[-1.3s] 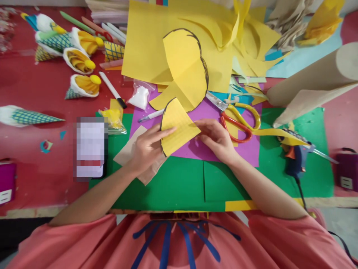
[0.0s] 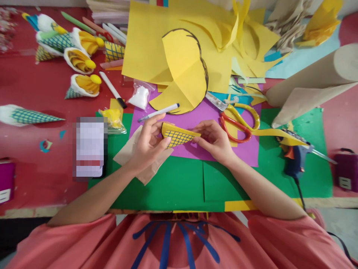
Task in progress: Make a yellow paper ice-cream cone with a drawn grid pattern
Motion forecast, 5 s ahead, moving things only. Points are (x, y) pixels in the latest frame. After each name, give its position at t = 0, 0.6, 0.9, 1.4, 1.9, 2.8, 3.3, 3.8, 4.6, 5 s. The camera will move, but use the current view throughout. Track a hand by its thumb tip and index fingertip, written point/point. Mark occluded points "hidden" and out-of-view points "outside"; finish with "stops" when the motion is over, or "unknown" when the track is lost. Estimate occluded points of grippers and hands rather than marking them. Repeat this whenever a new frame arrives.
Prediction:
yellow paper cone with grid pattern: (178, 135) (178, 140) (180, 145) (177, 145) (180, 142) (177, 134) (176, 135) stops
left hand: (172, 139)/(164, 115) (168, 135)/(167, 128) (167, 135)/(167, 132) (166, 135)/(169, 138) (167, 140)/(173, 141) (173, 144)/(171, 133) (166, 134)/(164, 132) (166, 134)/(164, 129) (163, 131)/(160, 132) (164, 133)/(160, 130)
right hand: (194, 140)/(197, 130) (194, 140)/(195, 129) (195, 141)/(192, 132) (194, 144)/(190, 143) (198, 141)/(201, 143) (192, 141)/(192, 139) (185, 152)/(187, 132) (190, 148)/(185, 144) (192, 147)/(192, 147) (186, 148)/(187, 135)

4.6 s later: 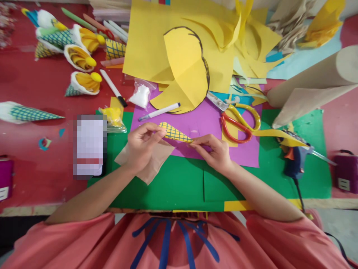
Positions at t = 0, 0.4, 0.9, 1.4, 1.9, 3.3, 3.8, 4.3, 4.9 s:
yellow paper cone with grid pattern: (175, 134) (176, 135) (175, 135) (177, 160) (178, 160) (185, 134) (184, 136) (185, 135) (189, 137)
left hand: (164, 130)/(161, 132) (165, 132)/(161, 129) (165, 132)/(165, 130) (179, 151)/(179, 138) (180, 150)/(179, 136) (177, 143)/(180, 130) (176, 141)/(176, 132) (172, 135)/(175, 130) (169, 133)/(168, 131)
right hand: (192, 146)/(192, 146) (187, 148)/(187, 134) (187, 146)/(186, 142) (180, 153)/(177, 139) (182, 148)/(189, 147) (199, 130)/(197, 136) (196, 134)/(196, 139) (195, 136)/(196, 139) (199, 131)/(204, 136)

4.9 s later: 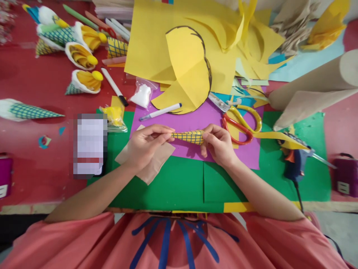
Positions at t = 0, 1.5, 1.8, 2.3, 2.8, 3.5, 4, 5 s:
left hand: (170, 134)/(169, 131) (167, 140)/(170, 141) (169, 135)/(170, 137) (171, 143)/(174, 137) (172, 136)/(173, 131) (176, 145)/(178, 130) (172, 140)/(176, 128) (171, 140)/(174, 132)
right hand: (201, 132)/(205, 138) (199, 134)/(199, 138) (201, 133)/(201, 137) (203, 133)/(196, 138) (196, 134)/(199, 141) (192, 141)/(198, 149) (198, 134)/(202, 144) (199, 130)/(201, 140)

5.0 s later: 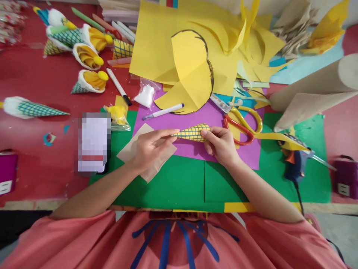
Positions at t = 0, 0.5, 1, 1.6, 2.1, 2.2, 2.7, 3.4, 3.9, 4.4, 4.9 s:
left hand: (174, 139)/(177, 132) (173, 142)/(178, 137) (174, 139)/(175, 134) (173, 135)/(172, 129) (171, 132)/(172, 126) (171, 131)/(171, 126) (169, 131)/(173, 127) (172, 134)/(176, 128) (173, 135)/(175, 129) (176, 143)/(181, 134) (174, 140)/(178, 137)
right hand: (201, 129)/(203, 140) (200, 132)/(202, 140) (200, 131)/(201, 138) (199, 132)/(200, 135) (199, 137)/(198, 137) (194, 144)/(192, 142) (190, 151)/(183, 149) (202, 137)/(202, 140) (205, 131)/(205, 137) (205, 129)/(206, 135) (216, 130)/(216, 119)

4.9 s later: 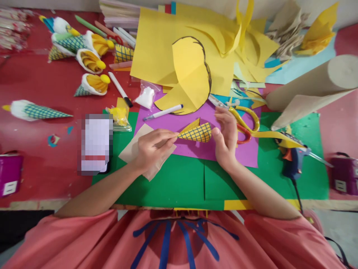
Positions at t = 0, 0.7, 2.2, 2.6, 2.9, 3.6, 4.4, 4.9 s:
yellow paper cone with grid pattern: (197, 132) (192, 134) (188, 147) (187, 151) (187, 150) (188, 146) stops
left hand: (174, 140)/(178, 136) (178, 145)/(183, 140) (177, 150)/(183, 148) (179, 153)/(183, 149) (178, 151)/(183, 148) (178, 150)/(185, 148) (176, 151)/(184, 147) (178, 148)/(182, 146)
right hand: (214, 129)/(214, 118) (191, 147)/(184, 141) (190, 149)/(181, 144) (189, 152)/(182, 147) (188, 152)/(183, 146) (189, 149)/(186, 143) stops

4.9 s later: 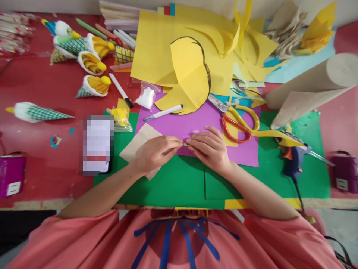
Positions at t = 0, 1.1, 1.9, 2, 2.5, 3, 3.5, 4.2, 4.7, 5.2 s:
yellow paper cone with grid pattern: (187, 145) (187, 145) (194, 137) (195, 136) (193, 139) (193, 136) (192, 134) stops
left hand: (178, 148)/(182, 145) (179, 149)/(185, 145) (174, 152)/(183, 149) (174, 152)/(184, 149) (177, 154)/(185, 151) (178, 152)/(184, 147) (176, 151)/(187, 146) (175, 150)/(187, 144) (175, 150)/(183, 143) (175, 144)/(176, 140)
right hand: (190, 147)/(186, 143) (190, 148)/(185, 145) (200, 135)/(202, 124) (200, 136)/(203, 123) (201, 132)/(198, 130) (199, 134)/(199, 132) (197, 136)/(199, 133) (199, 133)/(200, 125) (202, 131)/(203, 120) (202, 131)/(203, 119)

